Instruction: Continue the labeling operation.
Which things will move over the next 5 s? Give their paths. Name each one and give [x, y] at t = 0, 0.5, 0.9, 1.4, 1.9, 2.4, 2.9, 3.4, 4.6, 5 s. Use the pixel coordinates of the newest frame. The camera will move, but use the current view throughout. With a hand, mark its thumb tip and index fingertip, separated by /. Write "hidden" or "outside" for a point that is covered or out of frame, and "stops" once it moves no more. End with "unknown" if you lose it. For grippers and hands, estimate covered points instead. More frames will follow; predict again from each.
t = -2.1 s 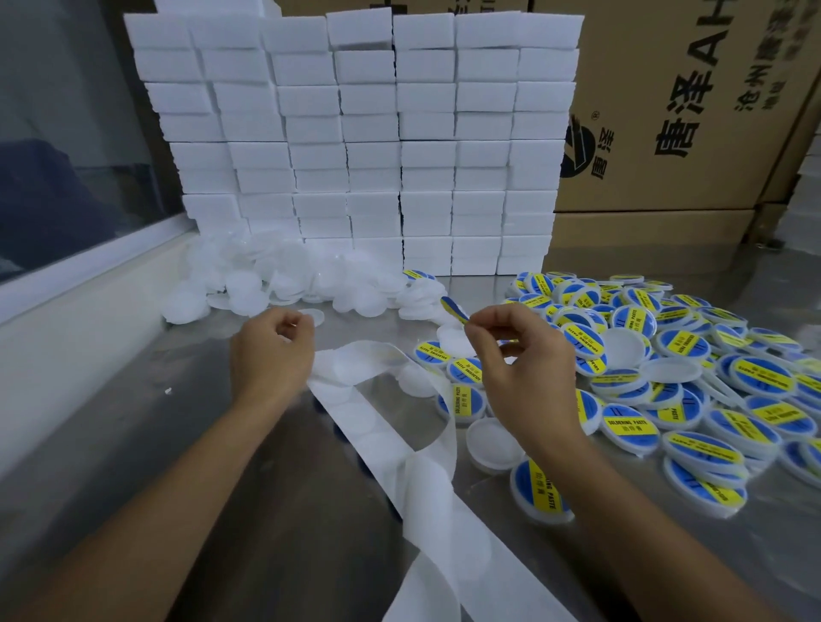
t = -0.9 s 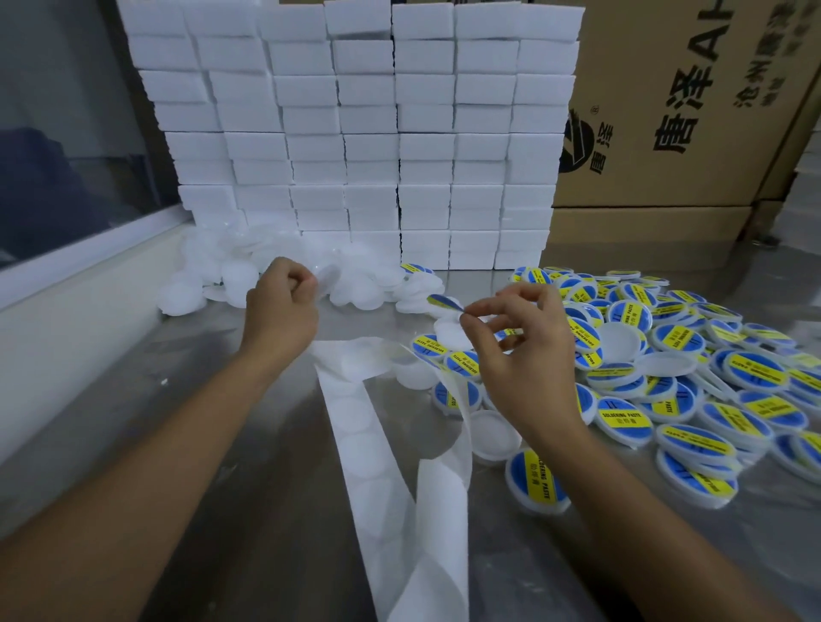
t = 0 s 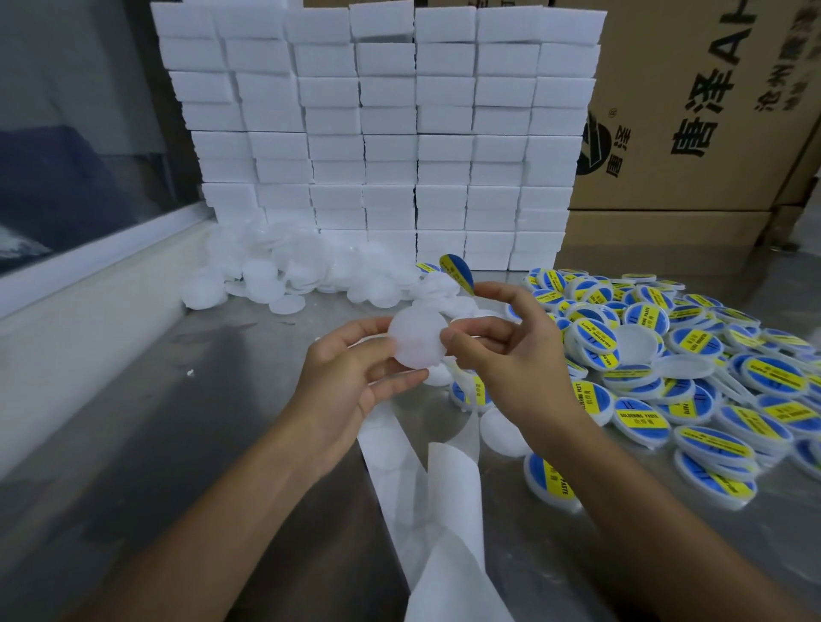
round blue and yellow label: [457, 273] [455, 281] [480, 284] [430, 325] [429, 315] [425, 318] [416, 325] [442, 298] [418, 333] [420, 335]
round white plastic lid: [418, 336] [424, 331] [407, 331] [412, 335] [400, 345] [412, 348] [404, 345] [412, 338] [418, 335] [420, 335]
left hand: [393, 340]/[402, 329] [405, 349]/[407, 329] [389, 344]/[390, 330] [397, 344]/[398, 332] [376, 347]/[390, 334] [404, 338]/[407, 336] [396, 341]/[399, 336] [393, 351]/[387, 302] [400, 346]/[399, 330] [406, 348]/[404, 330]
right hand: [445, 333]/[468, 291] [452, 328]/[468, 299] [499, 294]/[496, 296] [454, 324]/[452, 325] [454, 319]/[452, 323] [427, 336]/[465, 275] [443, 326]/[444, 310] [472, 304]/[468, 301] [444, 330]/[443, 326] [442, 334]/[441, 328]

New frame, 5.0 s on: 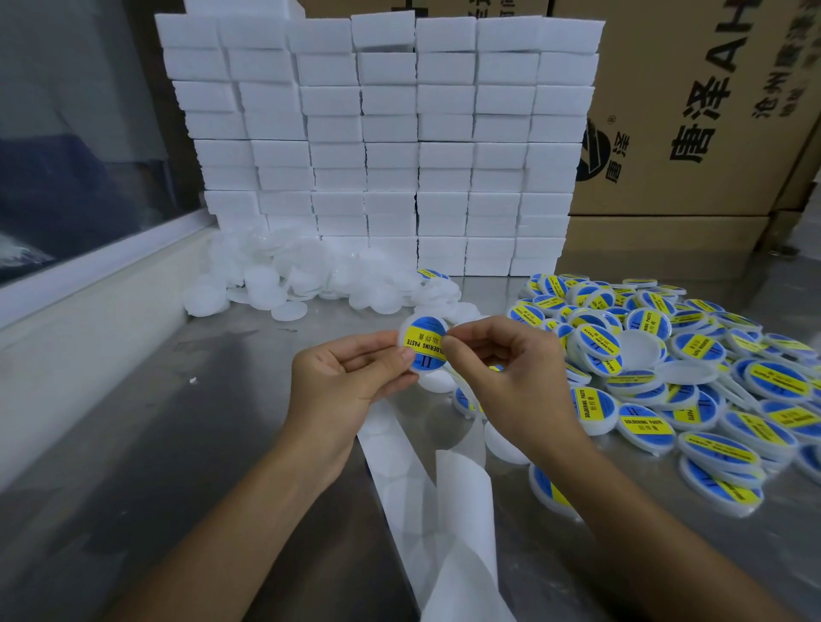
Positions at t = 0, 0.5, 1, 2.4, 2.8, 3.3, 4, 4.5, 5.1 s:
round blue and yellow label: [425, 342] [436, 345] [426, 330] [441, 347] [443, 365] [436, 361] [433, 369] [436, 363] [536, 314]
round white plastic lid: [425, 342] [433, 345] [425, 332] [440, 347] [443, 364] [436, 361] [433, 369] [436, 363] [536, 315]
left hand: [410, 355]/[408, 337] [425, 362]/[415, 345] [405, 351]/[403, 330] [426, 371]/[428, 363] [421, 380]/[429, 373] [406, 361]/[414, 350] [400, 359]/[413, 349] [404, 359]/[412, 350] [428, 372]/[426, 372]
right hand: [446, 341]/[445, 336] [455, 339]/[453, 335] [425, 349]/[444, 313] [439, 342]/[451, 325] [440, 336]/[465, 350] [444, 340]/[458, 344] [443, 339]/[443, 345] [446, 337]/[444, 332] [521, 322]/[537, 312]

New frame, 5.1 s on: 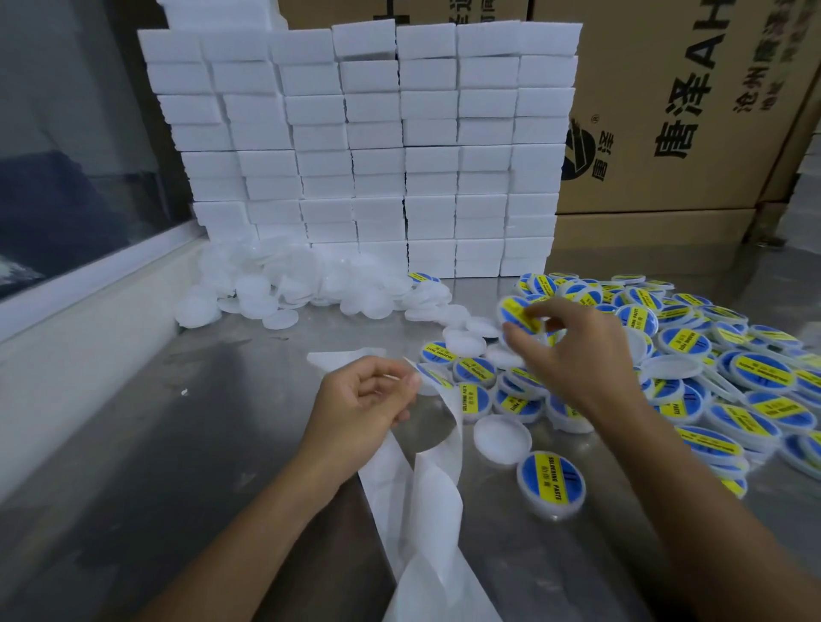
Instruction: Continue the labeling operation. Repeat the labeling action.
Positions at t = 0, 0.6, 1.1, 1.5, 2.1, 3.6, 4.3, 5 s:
white label backing strip: [435, 477] [433, 472] [407, 456] [403, 464] [380, 439] [391, 430] [431, 445] [431, 445]
round blue and yellow label: hidden hidden hidden [421, 405] [389, 377] [462, 327] [438, 316] [466, 273]
round white plastic lid: [280, 319] [280, 319] [280, 319] [280, 319] [280, 319] [280, 319] [285, 317] [360, 342]
round blue and yellow label: hidden hidden [411, 368] [431, 356] [409, 336] [406, 345] [425, 359] [425, 359]
left hand: [414, 376]/[412, 376] [445, 395]/[430, 392] [443, 387]/[434, 380] [433, 416]/[424, 328] [399, 390]/[396, 372] [383, 365]/[361, 373] [298, 330]/[287, 335] [338, 337]/[342, 345]
right hand: [506, 323]/[522, 312] [541, 323]/[550, 315] [421, 383]/[408, 355] [426, 372]/[405, 337] [487, 330]/[495, 297] [477, 332]/[476, 336] [458, 324]/[462, 312] [460, 326]/[479, 287]

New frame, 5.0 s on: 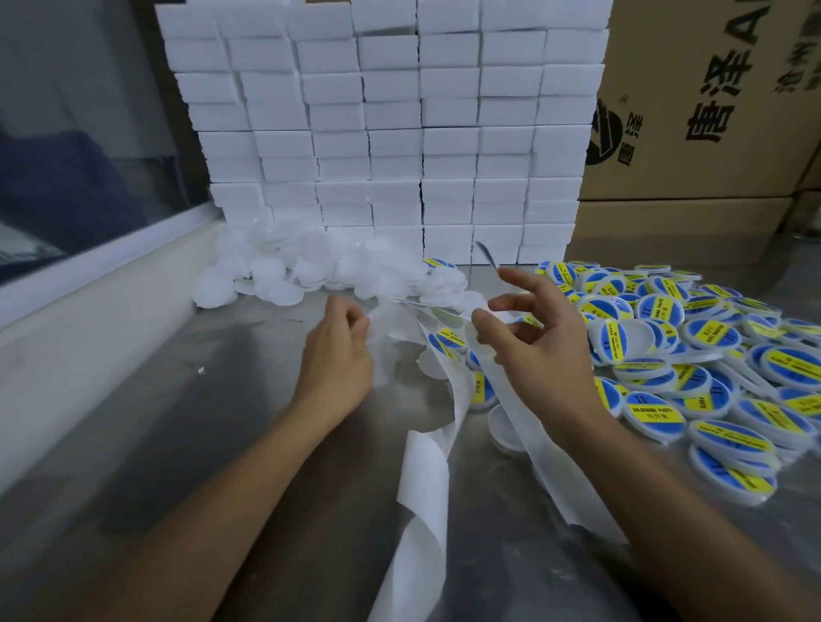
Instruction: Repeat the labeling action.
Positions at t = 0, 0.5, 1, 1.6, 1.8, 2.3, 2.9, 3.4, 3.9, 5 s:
round blue and yellow label: [486, 255] [453, 270] [470, 292] [431, 319] [424, 327] [424, 331] [435, 333] [443, 325] [447, 329] [414, 341]
round white plastic lid: [376, 324] [428, 336] [411, 329] [417, 330] [422, 330] [423, 331] [433, 333] [440, 325] [444, 331] [414, 341]
left hand: [354, 320]/[358, 327] [406, 341]/[409, 335] [393, 342]/[392, 332] [402, 340]/[399, 329] [406, 341]/[402, 330] [405, 344]/[402, 332] [423, 355]/[416, 332] [428, 349]/[433, 307] [424, 349]/[440, 317] [386, 340]/[404, 324]
right hand: [479, 310]/[499, 270] [446, 334]/[464, 285] [491, 301]/[487, 296] [457, 320]/[455, 313] [452, 327]/[452, 318] [450, 332]/[450, 324] [451, 331]/[455, 328] [431, 347]/[448, 302] [430, 336]/[448, 318] [425, 356]/[430, 319]

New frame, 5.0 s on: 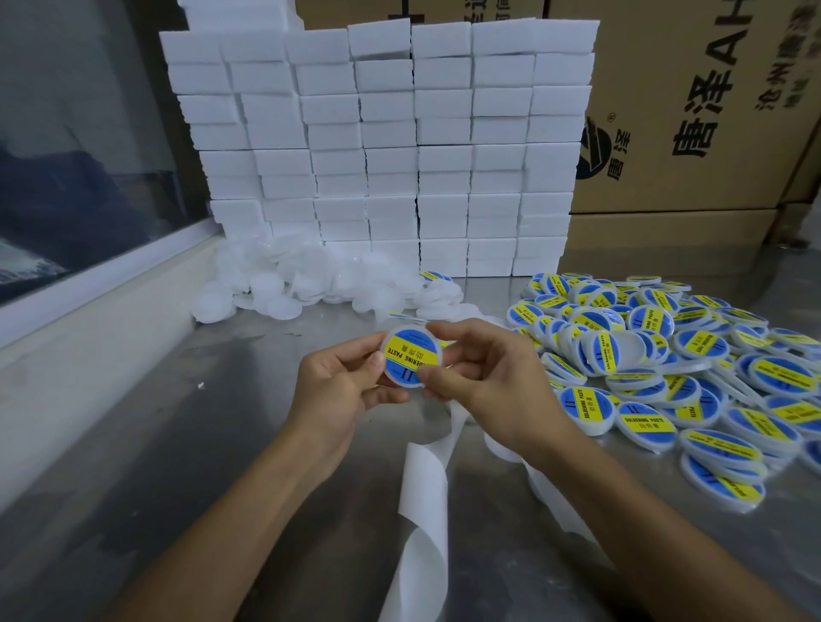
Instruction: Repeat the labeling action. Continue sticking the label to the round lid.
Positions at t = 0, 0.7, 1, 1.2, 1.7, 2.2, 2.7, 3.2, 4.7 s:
white label backing strip: [443, 444] [443, 444] [443, 444] [443, 444] [451, 433] [415, 423] [412, 423] [412, 435] [474, 449]
round blue and yellow label: [410, 357] [420, 359] [428, 357] [430, 354] [593, 306] [590, 323] stops
round white plastic lid: [410, 357] [420, 359] [428, 357] [430, 354] [593, 308] [590, 326] stops
round blue and yellow label: hidden hidden hidden hidden [439, 362] [412, 356] [416, 346] [419, 368] [469, 323]
left hand: [383, 354]/[401, 338] [389, 356]/[400, 343] [398, 358]/[406, 343] [399, 358]/[408, 346] [476, 438]/[449, 354] [422, 391]/[417, 384] [418, 394]/[419, 360] [416, 381]/[413, 403] [340, 338]/[339, 351]
right hand: [421, 370]/[425, 333] [414, 374]/[428, 325] [430, 355]/[434, 318] [413, 383]/[431, 319] [573, 317]/[589, 317] [572, 339]/[580, 329] [428, 370]/[423, 363] [432, 376]/[428, 381] [490, 332]/[489, 319]

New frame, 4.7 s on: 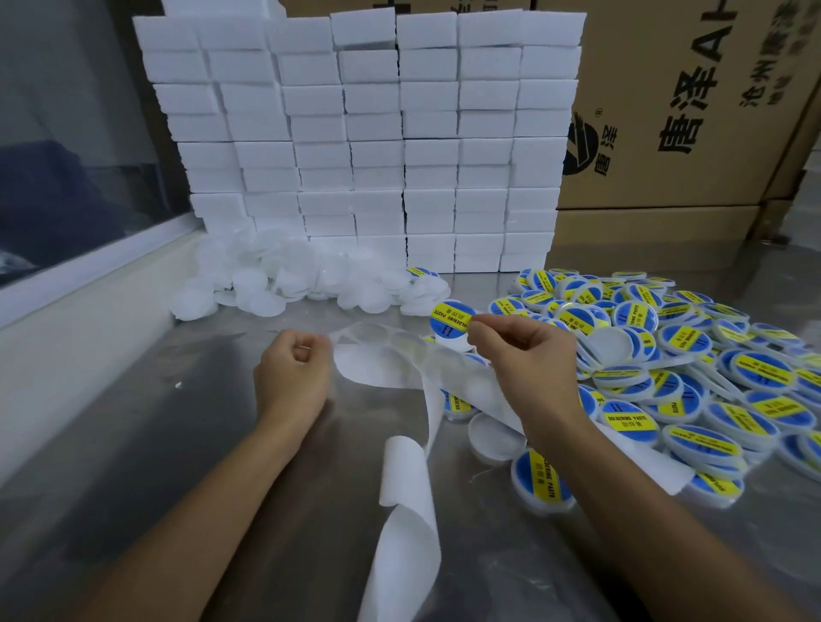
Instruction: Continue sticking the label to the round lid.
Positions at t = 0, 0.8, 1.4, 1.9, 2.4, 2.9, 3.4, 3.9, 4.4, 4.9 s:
round blue and yellow label: [452, 319] [464, 307] [470, 300] [449, 268] [416, 293] [421, 324] [406, 340] [406, 342] [413, 344] [412, 332]
round white plastic lid: hidden hidden hidden [409, 310] [401, 343] [392, 336] [404, 342] [405, 343] [410, 344] [410, 334]
left hand: [321, 335]/[321, 349] [379, 309]/[374, 302] [381, 296]/[385, 295] [373, 294]/[387, 305] [386, 351]/[386, 340] [375, 346]/[376, 332] [386, 352]/[387, 337] [390, 352]/[388, 337] [404, 368]/[399, 345] [404, 352]/[412, 324]
right hand: [474, 328]/[472, 315] [478, 320]/[478, 316] [481, 322]/[483, 312] [430, 330]/[457, 286] [414, 348]/[430, 314] [444, 326]/[440, 324] [432, 338]/[430, 334] [431, 341]/[429, 336] [432, 342]/[431, 334] [409, 344]/[421, 310]

